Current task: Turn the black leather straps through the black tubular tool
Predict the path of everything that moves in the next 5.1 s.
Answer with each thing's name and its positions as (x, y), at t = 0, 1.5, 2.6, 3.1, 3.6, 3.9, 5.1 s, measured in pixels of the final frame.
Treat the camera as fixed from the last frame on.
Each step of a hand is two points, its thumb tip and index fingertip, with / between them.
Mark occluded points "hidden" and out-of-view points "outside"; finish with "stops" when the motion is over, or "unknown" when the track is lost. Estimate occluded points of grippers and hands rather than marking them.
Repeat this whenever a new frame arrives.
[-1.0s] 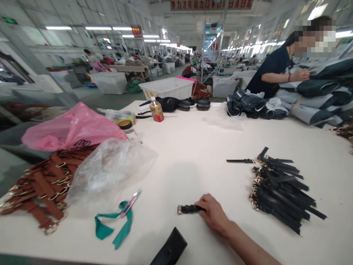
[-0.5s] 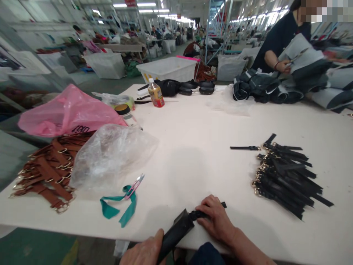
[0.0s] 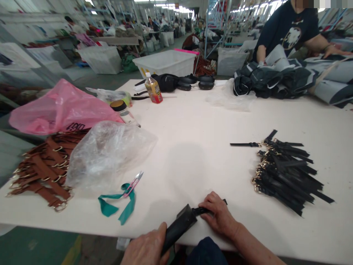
black tubular tool: (176, 230) (175, 229) (180, 224) (179, 224) (175, 228) (179, 224) (180, 209)
left hand: (162, 248)/(167, 226) (160, 250)/(163, 227) (166, 242)/(171, 223) (163, 242)/(169, 222) (160, 245)/(166, 224) (165, 241)/(170, 222) (172, 224)/(171, 215)
right hand: (203, 216)/(199, 209) (202, 214)/(199, 212) (197, 204)/(197, 207) (202, 211)/(196, 204) (203, 213)/(196, 202) (204, 211)/(196, 201) (206, 214)/(206, 210)

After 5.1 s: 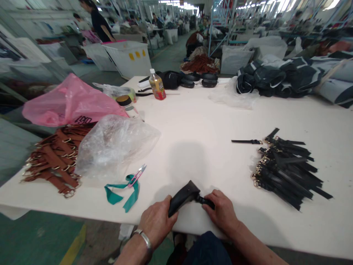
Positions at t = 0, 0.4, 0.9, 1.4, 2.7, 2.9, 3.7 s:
black tubular tool: (181, 199) (166, 205) (174, 211) (185, 207) (178, 213) (188, 207) (177, 204)
black leather strap with buckle: (210, 203) (201, 210) (190, 211) (199, 205) (198, 202) (200, 203) (192, 208)
left hand: (173, 212)/(171, 204) (159, 221)/(156, 212) (165, 228)/(163, 216) (176, 222)/(175, 210) (169, 226)/(171, 212) (175, 224)/(176, 210) (166, 219)/(167, 211)

